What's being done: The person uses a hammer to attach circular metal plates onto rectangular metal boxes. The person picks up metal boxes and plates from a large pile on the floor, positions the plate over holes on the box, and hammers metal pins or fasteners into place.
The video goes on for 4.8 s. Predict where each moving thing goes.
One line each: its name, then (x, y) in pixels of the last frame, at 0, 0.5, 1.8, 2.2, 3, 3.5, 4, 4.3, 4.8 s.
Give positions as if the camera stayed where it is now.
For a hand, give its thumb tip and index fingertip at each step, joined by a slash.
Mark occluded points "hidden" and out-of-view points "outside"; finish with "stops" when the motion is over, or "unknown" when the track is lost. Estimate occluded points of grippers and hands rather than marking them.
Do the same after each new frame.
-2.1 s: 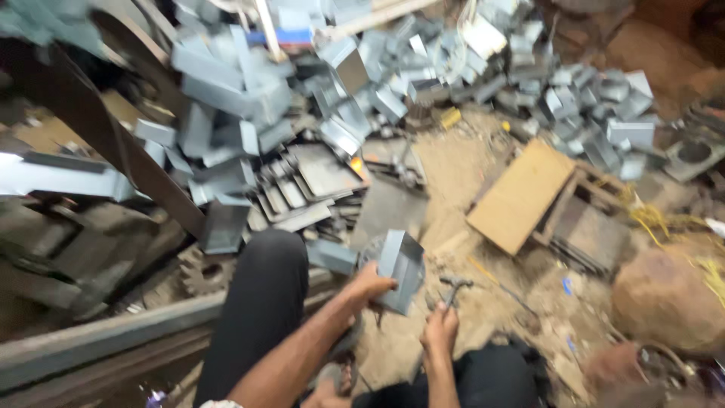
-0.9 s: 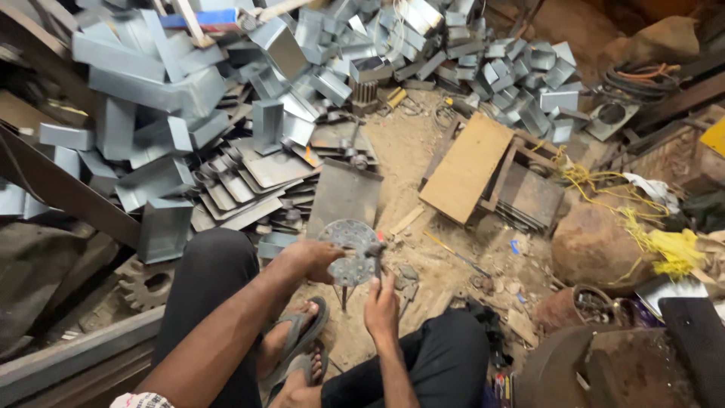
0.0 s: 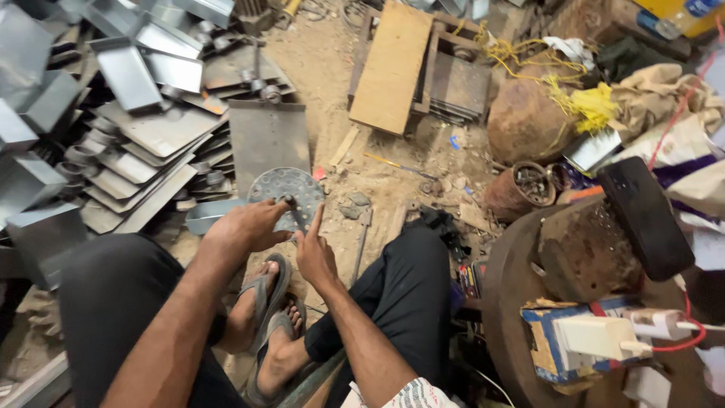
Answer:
ball-peen hammer: (298, 216) (293, 214) (283, 222) (279, 220) (338, 216) (356, 221) (334, 214) (329, 216) (324, 213)
galvanized metal box: (212, 215) (212, 215) (212, 230) (185, 196) (272, 211) (288, 209) (289, 216) (281, 222) (276, 230)
left hand: (289, 236)/(288, 205) (294, 238)/(292, 210) (204, 241)/(208, 228) (181, 217)/(173, 204) (286, 245)/(284, 228) (295, 241)/(294, 211) (291, 255)/(264, 183) (281, 259)/(255, 193) (285, 261)/(251, 197)
right hand: (299, 233)/(326, 204) (293, 243)/(326, 204) (275, 242)/(312, 208) (274, 240)/(309, 208) (323, 223)/(321, 226) (326, 221)/(340, 220) (293, 236)/(324, 232) (301, 231)/(318, 228) (295, 230)/(311, 224)

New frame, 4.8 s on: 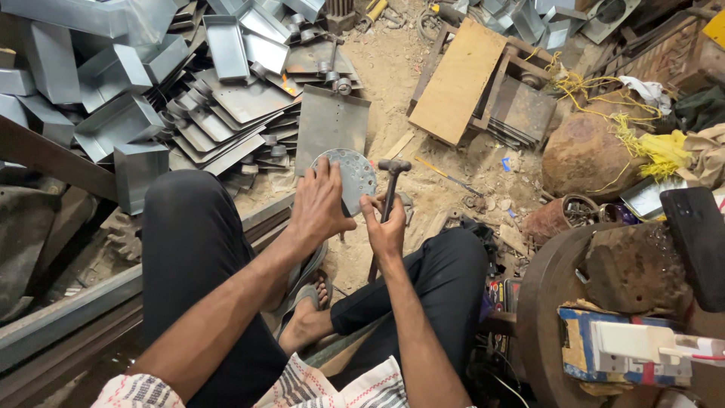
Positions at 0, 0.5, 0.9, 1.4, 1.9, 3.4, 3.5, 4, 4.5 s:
ball-peen hammer: (390, 190) (390, 187) (380, 186) (382, 185) (382, 185) (395, 188) (386, 185) (384, 176) (398, 170)
galvanized metal box: (344, 197) (352, 184) (346, 181) (346, 181) (347, 181) (342, 190) stops
left hand: (348, 226)/(330, 162) (353, 211)/(343, 150) (348, 208)/(334, 151) (351, 211)/(336, 149) (351, 211)/(336, 149) (343, 214)/(326, 186) (344, 211)/(326, 183) (342, 213)/(328, 186) (344, 213)/(327, 190)
right hand: (361, 200)/(375, 198) (362, 198)/(377, 201) (350, 198)/(370, 201) (351, 197)/(369, 200) (352, 197)/(369, 201) (389, 198)/(384, 202) (384, 197)/(380, 200) (388, 192)/(386, 192) (390, 195)/(390, 198)

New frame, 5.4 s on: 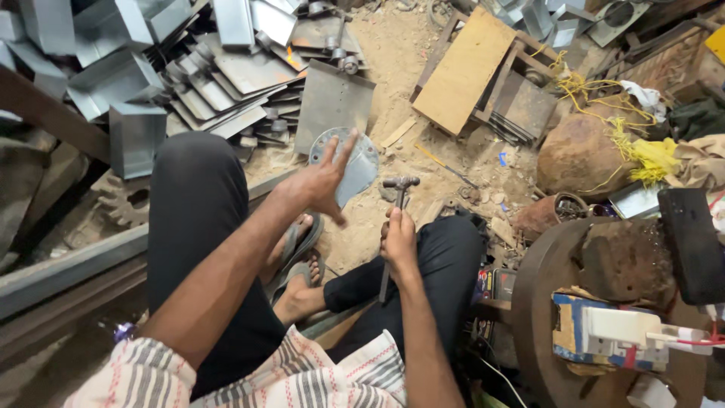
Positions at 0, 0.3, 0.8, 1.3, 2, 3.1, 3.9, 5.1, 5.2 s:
ball-peen hammer: (399, 203) (405, 198) (391, 186) (400, 179) (405, 186) (379, 172) stops
galvanized metal box: (353, 178) (353, 174) (351, 147) (350, 146) (346, 187) (350, 185) (349, 186) (345, 170) (341, 169)
left hand: (342, 227)/(353, 129) (340, 203)/(349, 143) (357, 175)/(330, 113) (356, 175)/(332, 120) (355, 178)/(343, 162) (355, 170)/(343, 161) (353, 170)/(338, 159) (326, 200)/(336, 160) (341, 191)/(333, 154)
right hand: (395, 209)/(384, 216) (401, 203)/(389, 210) (389, 200)/(383, 205) (388, 192)/(390, 186) (400, 196)/(408, 180) (376, 196)/(382, 163) (378, 187)/(385, 157) (366, 188)/(380, 176) (363, 188)/(375, 176)

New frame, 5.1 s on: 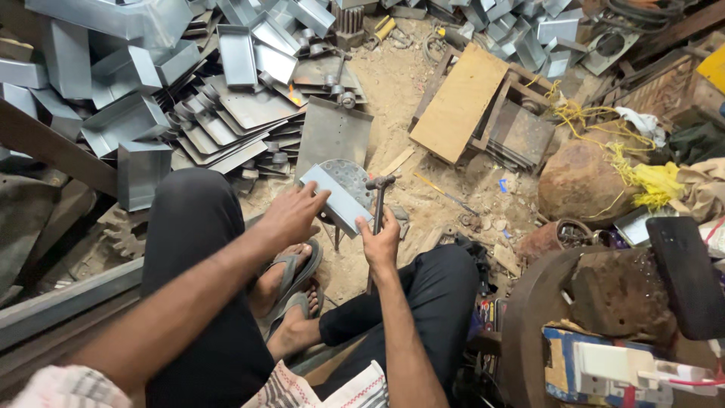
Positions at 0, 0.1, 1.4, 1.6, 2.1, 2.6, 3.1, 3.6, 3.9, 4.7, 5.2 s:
ball-peen hammer: (378, 205) (375, 204) (378, 205) (385, 200) (358, 205) (371, 207) (368, 213) (399, 217) (399, 214) (375, 192) (372, 184)
galvanized metal box: (336, 201) (333, 199) (331, 198) (337, 199) (338, 199) (342, 197) (340, 196) (347, 155) (343, 165) stops
left hand: (317, 230)/(327, 191) (332, 222)/(324, 186) (333, 218)/(350, 194) (338, 223)/(334, 186) (341, 219)/(327, 190) (339, 219)/(327, 192) (338, 214)/(325, 192) (350, 187)/(351, 174) (350, 193)/(353, 188) (346, 196)/(348, 188) (347, 197)/(347, 190)
right hand: (358, 218)/(372, 206) (355, 218)/(368, 206) (359, 215)/(370, 210) (378, 210)/(386, 199) (361, 225)/(368, 195) (364, 228)/(375, 196) (360, 236)/(367, 229) (390, 230)/(388, 228) (390, 232)/(389, 221) (369, 214)/(374, 217) (366, 210)/(366, 212)

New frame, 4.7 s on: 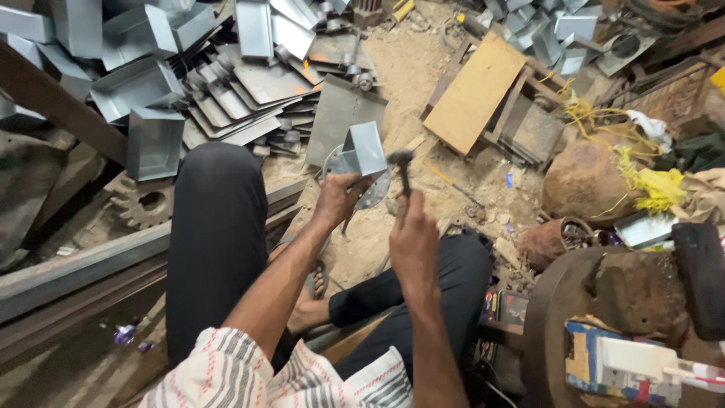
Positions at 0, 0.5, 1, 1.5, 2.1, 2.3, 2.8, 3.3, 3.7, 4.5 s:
ball-peen hammer: (404, 179) (402, 171) (394, 184) (399, 200) (432, 204) (425, 204) (427, 206) (404, 192) (386, 191) (403, 197)
galvanized metal box: (362, 152) (363, 152) (360, 151) (364, 145) (357, 205) (359, 215) (371, 209) (339, 182) stops
left hand: (369, 180)/(371, 173) (369, 182)/(370, 175) (367, 181)/(369, 173) (363, 175)/(368, 166) (338, 151)/(367, 168) (337, 161)/(369, 181) (388, 199)/(363, 180) (357, 206)/(334, 148) stops
right hand: (398, 200)/(400, 203) (395, 196)/(394, 198) (383, 200)/(384, 193) (387, 215)/(383, 215) (405, 211)/(418, 214) (391, 219)/(408, 212) (393, 213)/(410, 212) (404, 210)/(414, 177) (385, 211)/(391, 179) (396, 208)/(407, 184)

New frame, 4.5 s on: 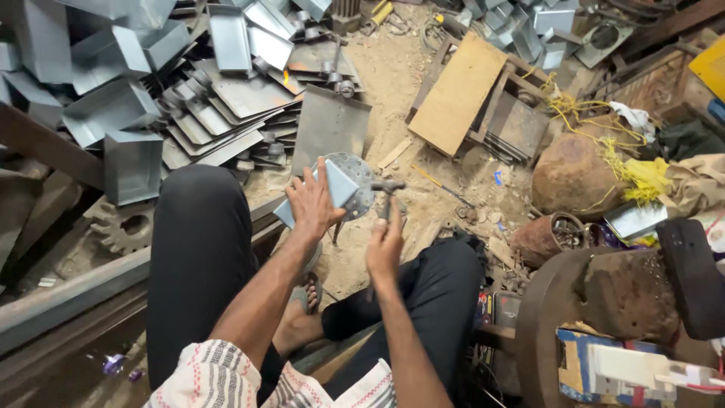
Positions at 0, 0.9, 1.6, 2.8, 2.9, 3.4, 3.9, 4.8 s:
ball-peen hammer: (386, 204) (400, 209) (410, 187) (431, 208) (431, 206) (416, 188) (433, 165) (447, 153)
galvanized metal box: (326, 190) (339, 162) (343, 163) (356, 167) (358, 168) (353, 188) (357, 187) (360, 190)
left hand: (342, 214)/(316, 155) (352, 191)/(318, 138) (353, 194)/(323, 139) (350, 178)/(361, 161) (353, 180)/(362, 163) (353, 222)/(346, 162) stops
right hand: (380, 215)/(390, 191) (401, 220)/(400, 209) (393, 207)/(399, 198) (430, 217)/(414, 221) (429, 217)/(413, 221) (411, 208)/(422, 178) (424, 208)/(431, 163) (442, 200)/(452, 151)

